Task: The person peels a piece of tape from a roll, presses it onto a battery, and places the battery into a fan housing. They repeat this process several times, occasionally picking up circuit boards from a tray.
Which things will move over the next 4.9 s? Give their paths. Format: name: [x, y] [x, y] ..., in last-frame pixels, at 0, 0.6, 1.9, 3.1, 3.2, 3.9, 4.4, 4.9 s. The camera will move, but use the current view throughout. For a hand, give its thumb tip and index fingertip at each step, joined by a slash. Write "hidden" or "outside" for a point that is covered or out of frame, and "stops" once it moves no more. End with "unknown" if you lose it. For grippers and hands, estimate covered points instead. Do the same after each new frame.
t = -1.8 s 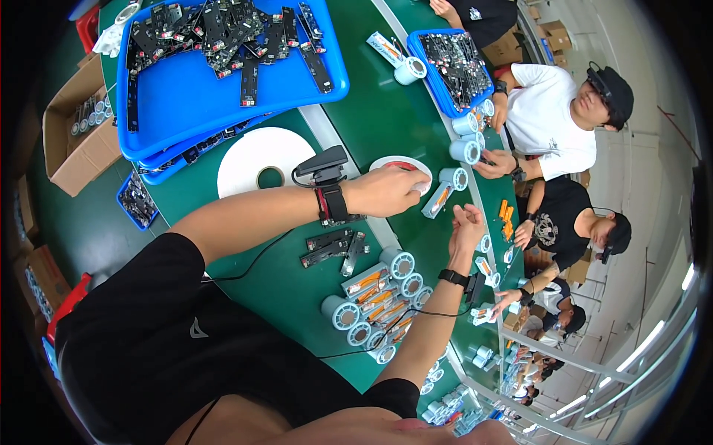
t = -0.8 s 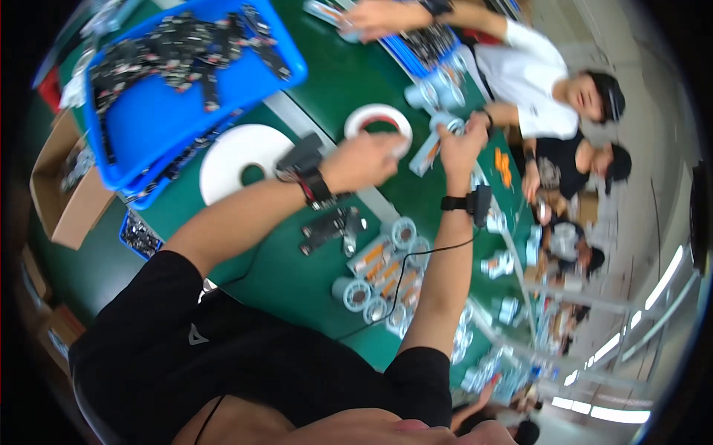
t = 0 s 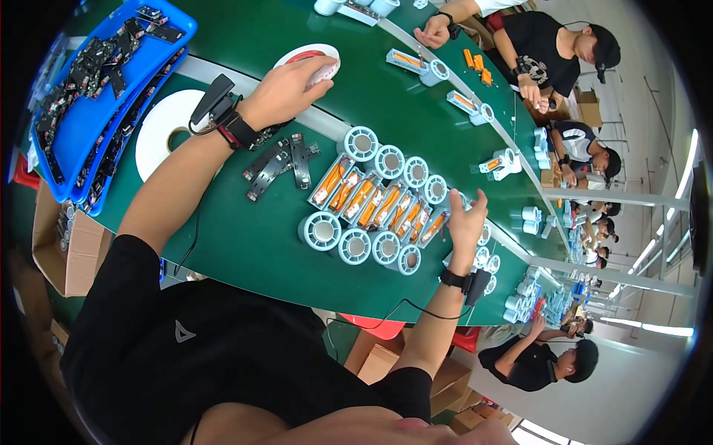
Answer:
white tape roll with red core: [308, 67] [299, 65] [308, 65] [328, 38] [322, 33] [296, 29] [296, 39] [304, 39]
light blue fan housing with orange battery: hidden [470, 243] [430, 259] hidden hidden hidden hidden hidden
left hand: [325, 82]/[329, 59] [322, 81]/[323, 57] [326, 81]/[330, 56] [338, 66]/[354, 29] [336, 58]/[349, 20] [318, 42]/[317, 17] [324, 48]/[325, 30] [318, 49]/[328, 37]
right hand: [452, 198]/[481, 193] [483, 236]/[507, 227] [473, 252]/[491, 242] [383, 72]/[386, 64] [375, 70]/[379, 61] [349, 57]/[352, 39] [335, 48]/[333, 30] [329, 55]/[338, 44]

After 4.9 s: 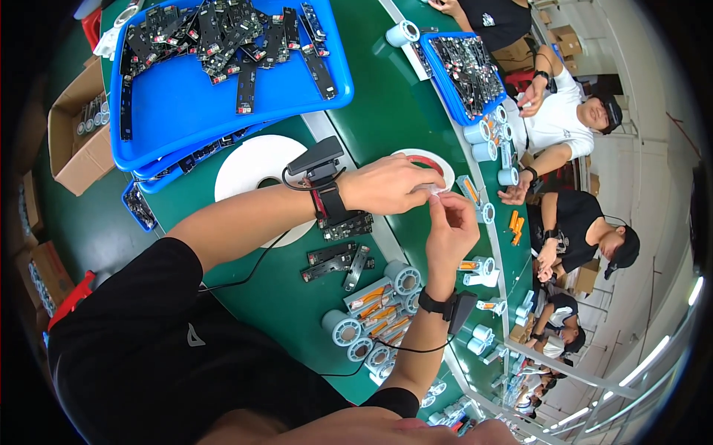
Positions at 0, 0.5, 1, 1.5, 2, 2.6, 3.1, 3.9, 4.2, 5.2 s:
white tape roll with red core: [422, 172] [420, 152] [412, 150] [409, 144] [430, 173] [429, 182] [422, 192] [423, 169] stops
left hand: [428, 194]/[439, 184] [421, 157]/[429, 149] [421, 158]/[429, 147] [423, 154]/[428, 145] [440, 177]/[444, 172] [430, 216]/[446, 201] [425, 216]/[436, 204] [423, 167]/[430, 164] [424, 169]/[431, 167] [429, 168]/[432, 166]
right hand: [430, 198]/[443, 196] [473, 173]/[485, 175] [463, 161]/[476, 164] [464, 163]/[479, 165] [481, 200]/[483, 190] [439, 214]/[456, 207] [433, 216]/[442, 208] [444, 202]/[443, 201] [436, 195]/[439, 193] [487, 194]/[500, 203]

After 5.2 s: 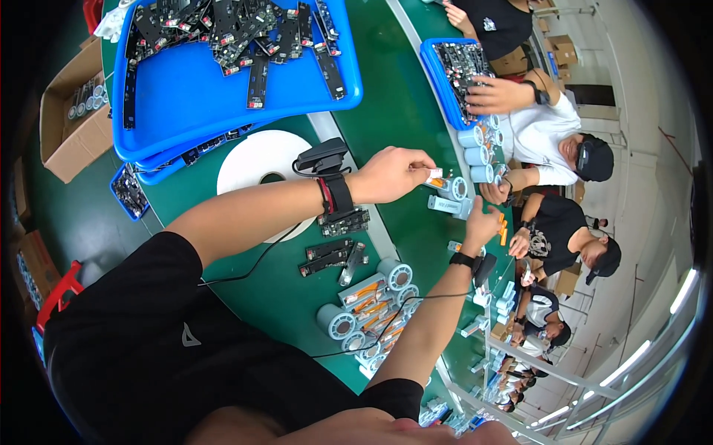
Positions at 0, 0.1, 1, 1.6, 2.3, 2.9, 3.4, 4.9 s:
white tape roll with red core: [422, 174] [421, 174] [422, 184] [418, 197] [426, 171] [424, 169] [424, 179] [434, 165]
light blue fan housing with orange battery: [450, 206] [449, 205] [418, 112] stops
light blue fan housing with orange battery: hidden hidden [476, 239] [476, 239] [476, 239] [476, 239] [453, 217] [420, 138]
left hand: [427, 171]/[429, 169] [427, 172]/[428, 170] [426, 215]/[438, 198] [424, 213]/[432, 205] [425, 180]/[435, 171] [426, 178]/[435, 170] [435, 190]/[435, 184] [431, 181]/[441, 173]
right hand: [476, 198]/[489, 206] [472, 198]/[485, 206] [432, 215]/[442, 206] [425, 219]/[437, 221] [425, 199]/[435, 196] [455, 189]/[473, 185] [470, 216]/[474, 215] [459, 216]/[475, 211]

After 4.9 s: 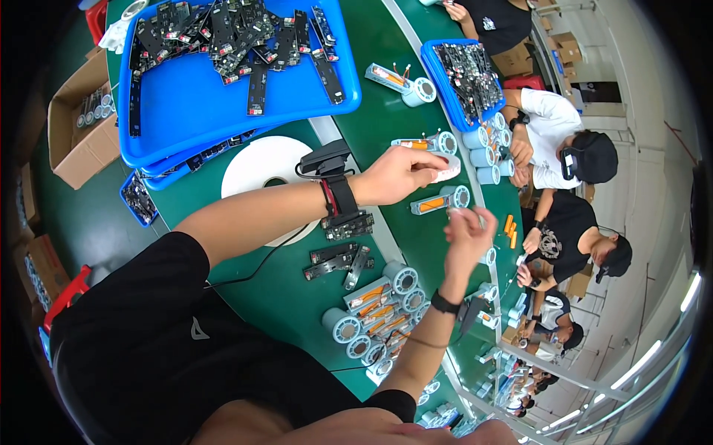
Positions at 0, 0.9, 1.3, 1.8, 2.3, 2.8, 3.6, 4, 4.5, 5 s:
white tape roll with red core: [436, 166] [432, 167] [429, 164] [424, 162] [433, 165] [433, 164] [432, 165] [433, 178] [430, 182] [428, 189]
light blue fan housing with orange battery: hidden [476, 230] [476, 230] [476, 230] [476, 230] [469, 193] [471, 189] [466, 180] [458, 168] [453, 156]
left hand: [433, 182]/[443, 174] [432, 174]/[442, 169] [436, 181]/[444, 169] [430, 187]/[444, 174] [427, 174]/[442, 166] [431, 176]/[445, 167] [441, 177]/[449, 168] [441, 192]/[445, 182] [437, 193]/[439, 185] [435, 200]/[436, 193]
right hand: [463, 217]/[480, 212] [426, 186]/[446, 179] [449, 186]/[464, 177] [429, 193]/[437, 188] [492, 204]/[511, 204] [467, 180]/[477, 185] [470, 188]/[487, 196] [471, 195]/[487, 186] [455, 171]/[462, 165] [452, 164]/[459, 161]

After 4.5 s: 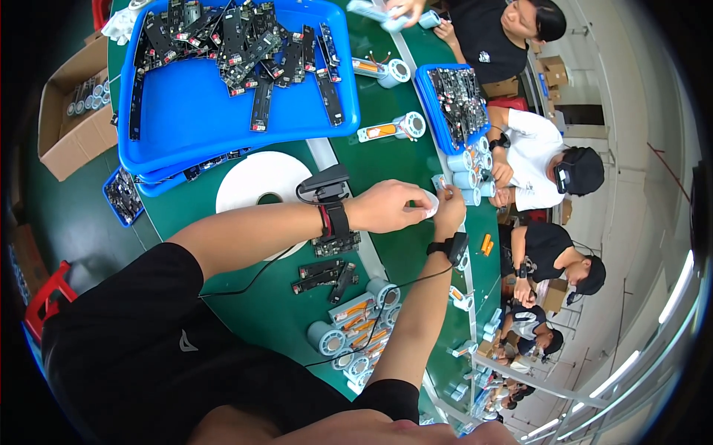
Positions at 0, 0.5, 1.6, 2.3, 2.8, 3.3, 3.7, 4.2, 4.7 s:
white tape roll with red core: [419, 204] [416, 210] [414, 210] [401, 225] [415, 207] [413, 205] [415, 203] [419, 201] [406, 139]
light blue fan housing with orange battery: [444, 190] [440, 179] [450, 180] [450, 180] [450, 180] [450, 180] [450, 180] [450, 180] [401, 95]
left hand: [425, 215]/[427, 207] [422, 221]/[424, 214] [422, 225]/[428, 217] [409, 242]/[416, 238] [416, 209]/[427, 208] [416, 208]/[425, 206] [419, 206]/[425, 204] [423, 204]/[429, 199] [405, 147]/[413, 137]
right hand: [439, 192]/[446, 186] [437, 185]/[444, 182] [423, 229]/[432, 218] [413, 242]/[421, 243] [439, 227]/[451, 229] [425, 209]/[445, 206] [442, 213]/[454, 212] [434, 198]/[440, 172] [401, 116]/[407, 81]

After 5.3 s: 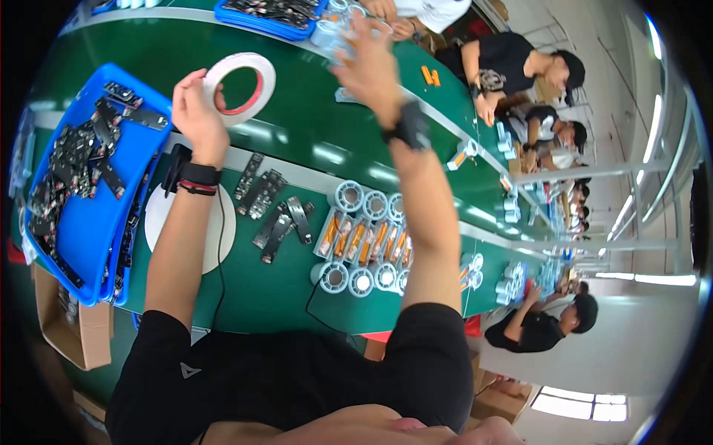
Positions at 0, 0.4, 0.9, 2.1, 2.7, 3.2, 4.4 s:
white tape roll with red core: [239, 88] [259, 102] [285, 123] [307, 142] [308, 122] [259, 84] [230, 72]
light blue fan housing with orange battery: [356, 47] [483, 296] [474, 303] [474, 303] hidden hidden hidden
left hand: [201, 79]/[208, 72] [237, 84]/[245, 79] [272, 102]/[279, 98] [306, 124]/[311, 120] [319, 120]/[316, 117] [275, 86]/[270, 78] [229, 78]/[232, 67]
right hand: [339, 59]/[354, 13] [488, 279]/[516, 272] [442, 303]/[448, 287] [433, 294]/[440, 272] [453, 270]/[459, 257] [334, 130]/[333, 120] [286, 48]/[289, 48]

